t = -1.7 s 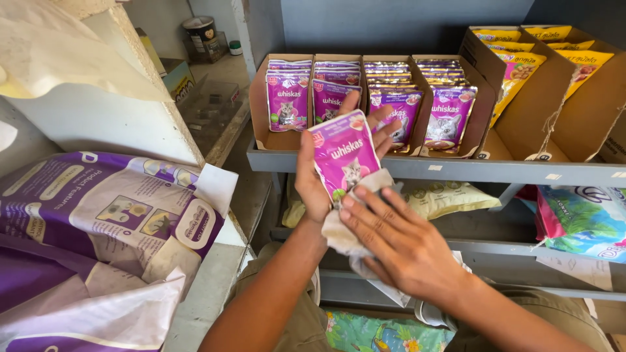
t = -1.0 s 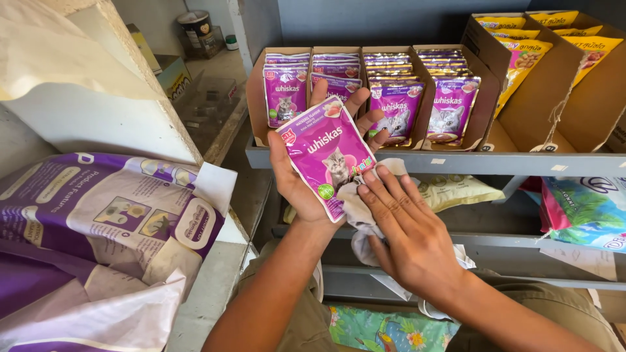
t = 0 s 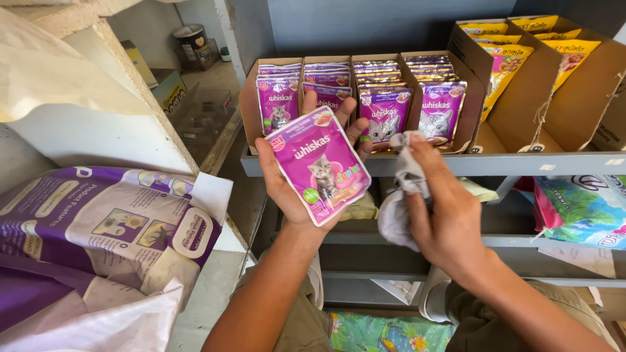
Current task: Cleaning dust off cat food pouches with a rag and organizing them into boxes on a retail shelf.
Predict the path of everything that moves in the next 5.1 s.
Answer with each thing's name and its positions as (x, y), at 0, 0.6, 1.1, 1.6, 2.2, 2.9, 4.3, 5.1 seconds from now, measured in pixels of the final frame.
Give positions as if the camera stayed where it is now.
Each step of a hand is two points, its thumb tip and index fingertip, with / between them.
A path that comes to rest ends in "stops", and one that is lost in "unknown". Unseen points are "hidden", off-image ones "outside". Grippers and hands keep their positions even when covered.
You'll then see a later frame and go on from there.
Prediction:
purple Whiskas cat food pouch: (317, 165) (352, 169) (362, 179) (366, 186) (366, 186) (366, 186) (325, 171) (339, 178)
grey-white cleaning rag: (405, 192) (354, 224) (378, 198) (386, 195) (382, 191) (393, 182) (356, 240) (399, 205)
left hand: (262, 138)/(317, 89) (310, 150)/(367, 98) (319, 150)/(380, 102) (328, 145)/(397, 124) (350, 160)/(412, 129) (345, 153)/(395, 133) (294, 157)/(322, 99) (306, 157)/(342, 100)
right hand: (403, 195)/(407, 151) (351, 254)/(345, 215) (371, 227)/(369, 181) (381, 216)/(383, 170) (369, 222)/(366, 178) (383, 205)/(392, 155) (359, 249)/(357, 202) (392, 223)/(396, 178)

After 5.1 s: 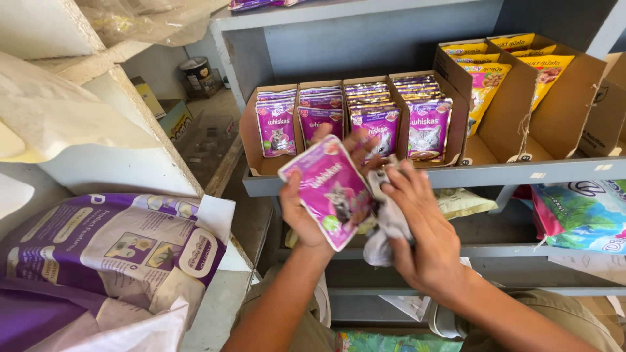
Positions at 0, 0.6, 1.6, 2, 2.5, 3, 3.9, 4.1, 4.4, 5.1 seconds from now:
purple Whiskas cat food pouch: (330, 193) hidden (367, 177) (374, 154) (377, 161) (355, 202) (367, 164) (365, 162) (363, 182) (361, 180)
grey-white cleaning rag: (387, 215) (361, 219) (489, 153) (388, 189) (385, 203) (392, 187) (388, 199) (398, 190) (395, 187) (385, 188)
left hand: (298, 174)/(329, 121) (363, 167)/(396, 143) (347, 167)/(377, 132) (336, 177)/(388, 163) (344, 183)/(371, 162) (347, 183)/(379, 165) (339, 177)/(388, 146) (342, 165)/(389, 148) (327, 161)/(381, 141) (326, 173)/(386, 142)
right hand: (383, 232)/(382, 190) (354, 261)/(340, 211) (475, 169)/(494, 133) (366, 238)/(352, 196) (362, 242)/(356, 195) (370, 226)/(364, 183) (366, 233)/(359, 195) (370, 228)/(364, 189) (377, 220)/(371, 176) (378, 213)/(379, 170)

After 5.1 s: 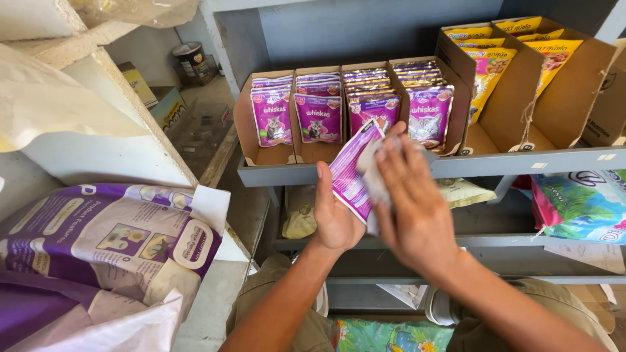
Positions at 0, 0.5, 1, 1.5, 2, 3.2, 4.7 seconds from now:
purple Whiskas cat food pouch: (358, 170) (350, 155) (343, 152) (353, 165) (331, 165) (329, 163) hidden
grey-white cleaning rag: (383, 178) (380, 192) (362, 189) (380, 190) (375, 188) (382, 192) (373, 194)
left hand: (321, 162)/(384, 129) (306, 150)/(353, 114) (301, 151)/(358, 120) (312, 160)/(373, 124) (283, 157)/(339, 115) (269, 156)/(323, 115) (343, 157)/(393, 151)
right hand: (375, 204)/(377, 159) (364, 234)/(345, 200) (360, 221)/(348, 181) (366, 213)/(365, 165) (368, 221)/(360, 177) (382, 210)/(375, 173) (365, 220)/(356, 176)

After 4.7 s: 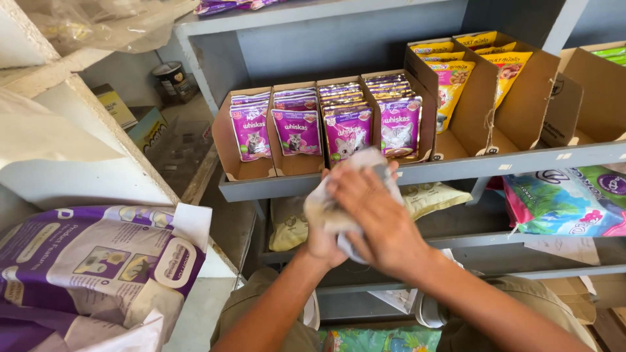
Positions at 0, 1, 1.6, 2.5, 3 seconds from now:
purple Whiskas cat food pouch: hidden (337, 168) hidden hidden (355, 177)
grey-white cleaning rag: (348, 202) (349, 206) (354, 198) (350, 193) (395, 209)
left hand: (319, 168)/(368, 160) (314, 176)/(350, 157) (333, 177)/(366, 166) (327, 184)/(354, 164) (330, 172)/(327, 143)
right hand: (342, 228)/(331, 185) (335, 241)/(326, 200) (348, 229)/(339, 187) (341, 228)/(329, 186) (379, 202)/(378, 193)

